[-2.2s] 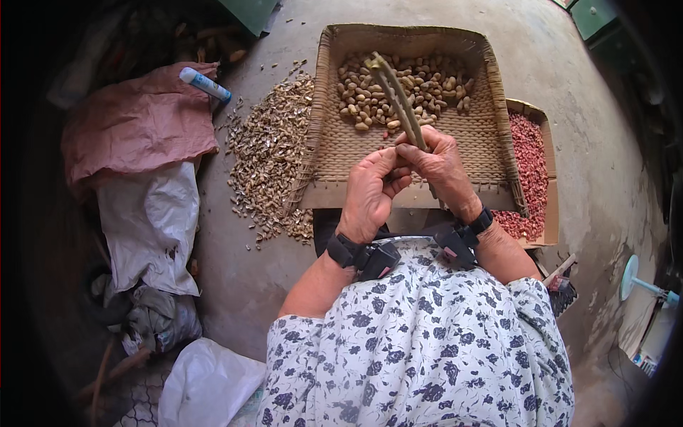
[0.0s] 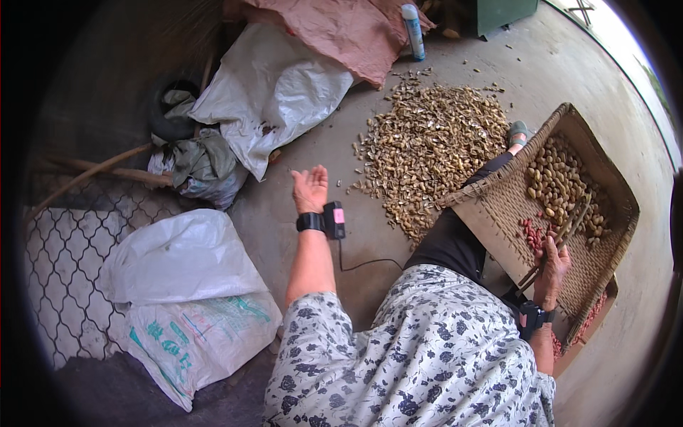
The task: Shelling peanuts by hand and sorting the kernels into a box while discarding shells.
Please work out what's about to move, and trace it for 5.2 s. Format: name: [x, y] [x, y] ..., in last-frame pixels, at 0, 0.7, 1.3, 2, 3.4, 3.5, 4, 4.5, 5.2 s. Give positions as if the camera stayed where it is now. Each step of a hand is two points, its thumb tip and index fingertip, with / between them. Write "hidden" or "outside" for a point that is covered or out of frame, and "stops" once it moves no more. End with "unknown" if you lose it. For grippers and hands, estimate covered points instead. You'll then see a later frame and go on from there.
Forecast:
bent wooden stick tongs: [558, 241] [570, 258] [558, 235] [538, 227] [545, 231] [545, 232] [546, 237] [555, 239] [553, 247]
left hand: [288, 170]/[305, 172] [497, 222]/[498, 226] [534, 235]/[533, 237] [534, 240]/[540, 237] [546, 244]/[538, 239] [546, 244]/[538, 239] [543, 240]/[543, 231] [538, 252]/[539, 254] [531, 239]/[533, 243]
right hand: [551, 238]/[550, 234] [558, 263]/[560, 260] [543, 244]/[548, 242] [536, 245]/[540, 238] [546, 252]/[536, 249] [546, 252]/[536, 250] [540, 257]/[550, 237] [543, 248]/[542, 248] [539, 243]/[540, 242]

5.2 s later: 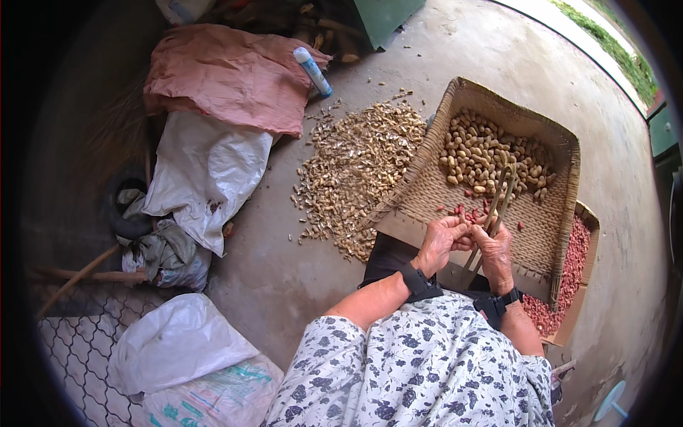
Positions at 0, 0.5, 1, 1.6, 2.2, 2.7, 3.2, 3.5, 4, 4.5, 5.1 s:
bent wooden stick tongs: [492, 221] [507, 225] [511, 220] [502, 203] [491, 213] [482, 215] [481, 218] [478, 220] [478, 222] [491, 214] [494, 218]
peanut pod: hidden hidden [496, 211] [492, 211] [474, 219] [474, 220] [478, 225] [478, 222] stops
left hand: [467, 223]/[472, 226] [449, 203]/[452, 205] [444, 205]/[450, 216] [464, 218]/[463, 222] [467, 222]/[471, 221] [471, 222]/[473, 218] [475, 226]/[477, 229] [473, 224]/[473, 230] [474, 225]/[474, 228] [479, 230]/[479, 228] [475, 218]/[476, 210]
right hand: [475, 224]/[477, 222] [492, 220]/[493, 217] [495, 225]/[495, 225] [494, 214]/[499, 211] [480, 221]/[477, 216] [480, 229]/[482, 216] [481, 232]/[483, 233] [480, 233]/[478, 231] [475, 237]/[476, 227] [483, 227]/[479, 225] [484, 216]/[481, 215]

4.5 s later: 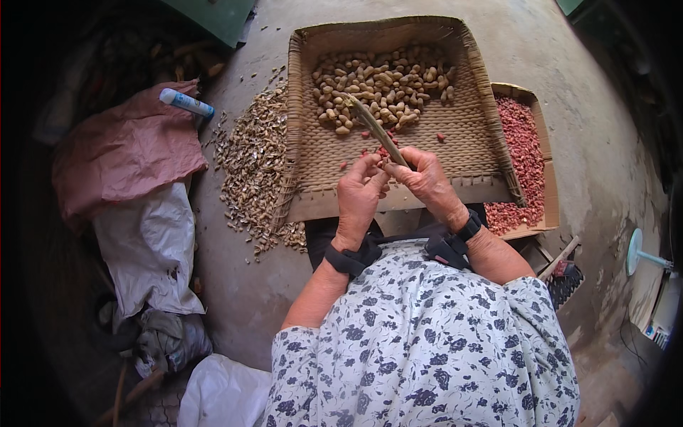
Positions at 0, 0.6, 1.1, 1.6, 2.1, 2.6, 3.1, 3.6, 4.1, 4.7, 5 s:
bent wooden stick tongs: [391, 147] [403, 147] [387, 152] [369, 118] [384, 132] [378, 151] [376, 159] [374, 160] [372, 163] [376, 162] [372, 166]
peanut pod: hidden hidden hidden hidden [366, 147] [368, 159] [377, 160] stops
left hand: [387, 170]/[388, 167] [381, 158]/[379, 149] [359, 158]/[364, 156] [349, 164]/[352, 166] [361, 158]/[366, 156] [367, 167]/[368, 159] [373, 171]/[373, 165] [376, 173]/[381, 177] stops
right hand: [387, 165]/[384, 165] [390, 150]/[387, 151] [377, 164]/[374, 159] [373, 129]/[375, 122] [370, 149]/[368, 139] [378, 164]/[379, 155] [379, 170]/[376, 162] [378, 177]/[380, 158] [376, 178]/[378, 165] [384, 179]/[379, 176] [381, 179]/[379, 171]

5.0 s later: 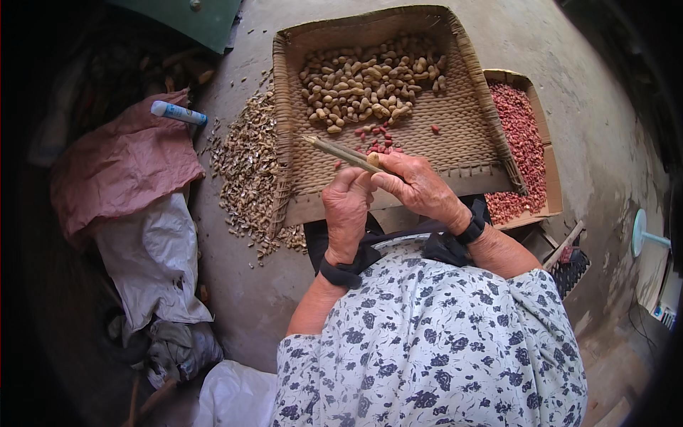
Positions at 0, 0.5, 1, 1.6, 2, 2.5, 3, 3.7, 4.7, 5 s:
bent wooden stick tongs: [366, 163] [370, 168] [390, 142] [391, 144] [397, 128] [386, 113] [368, 119] [377, 146] [374, 161] [374, 159]
left hand: [371, 173]/[374, 177] [371, 175]/[376, 178] [374, 166]/[378, 170] [374, 161]/[376, 160] [355, 148]/[359, 149] [341, 157]/[348, 157] [334, 154]/[348, 157] [362, 164]/[368, 164] [368, 169]/[373, 176] [371, 166]/[376, 170]
right hand: [376, 177]/[374, 169] [377, 185]/[380, 177] [383, 167]/[382, 147] [379, 156]/[378, 159] [385, 137]/[386, 141] [382, 126]/[381, 122] [370, 134]/[366, 128] [378, 162]/[373, 149] [379, 173]/[378, 168] [379, 171]/[377, 166]

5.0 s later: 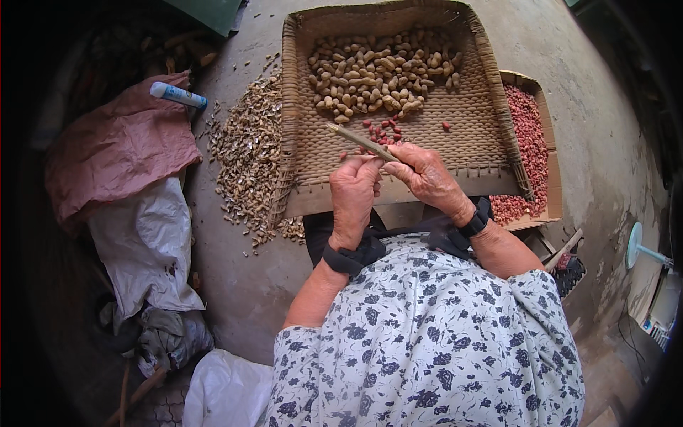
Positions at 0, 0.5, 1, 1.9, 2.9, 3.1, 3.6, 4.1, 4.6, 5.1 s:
bent wooden stick tongs: [383, 153] [385, 156] [402, 141] [418, 137] [438, 92] [419, 90] [391, 133] [390, 151] [387, 155] [386, 161]
left hand: [380, 160]/[384, 164] [382, 161]/[386, 162] [385, 163]/[389, 170] [381, 153]/[384, 155] [223, 170]/[250, 148] [284, 155]/[299, 145] [382, 163]/[380, 146] [379, 169]/[385, 161] [384, 173]/[391, 169] [387, 171]/[392, 175]
right hand: [388, 166]/[386, 161] [388, 168]/[387, 165] [396, 158]/[396, 152] [403, 148]/[402, 150] [432, 110]/[434, 101] [418, 107]/[419, 95] [397, 157]/[396, 148] [399, 172]/[398, 152] [401, 176]/[399, 161] [400, 181]/[399, 166]

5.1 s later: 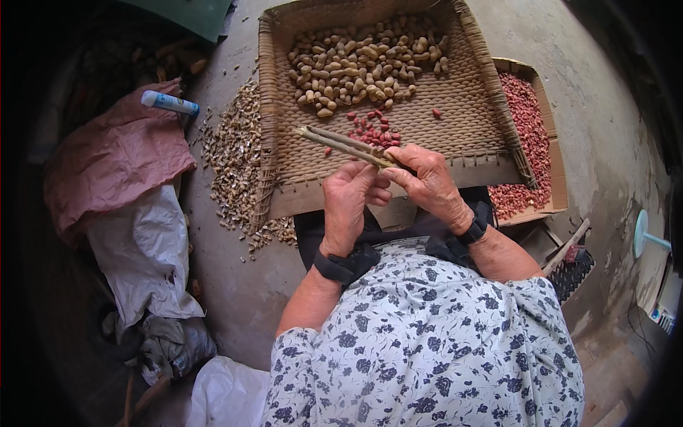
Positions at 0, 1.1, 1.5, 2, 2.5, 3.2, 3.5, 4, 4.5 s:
bent wooden stick tongs: [370, 154] [384, 132] [379, 127] [401, 112] [381, 130] [373, 83] [389, 90] [370, 134] [369, 152]
peanut pod: hidden hidden hidden hidden hidden hidden [372, 117] [373, 157] [373, 161]
left hand: [372, 164]/[379, 168] [375, 163]/[381, 166] [374, 153]/[381, 153] [358, 146]/[361, 145] [359, 148]/[370, 147] [330, 151]/[346, 148] [357, 147]/[367, 147] [366, 154]/[369, 149] [370, 163]/[374, 157]
right hand: [387, 173]/[386, 158] [391, 160]/[387, 139] [378, 152]/[375, 147] [390, 129]/[388, 130] [381, 143]/[379, 144] [383, 98]/[382, 89] [378, 114]/[379, 109] [380, 154]/[377, 140] [381, 165]/[379, 155]

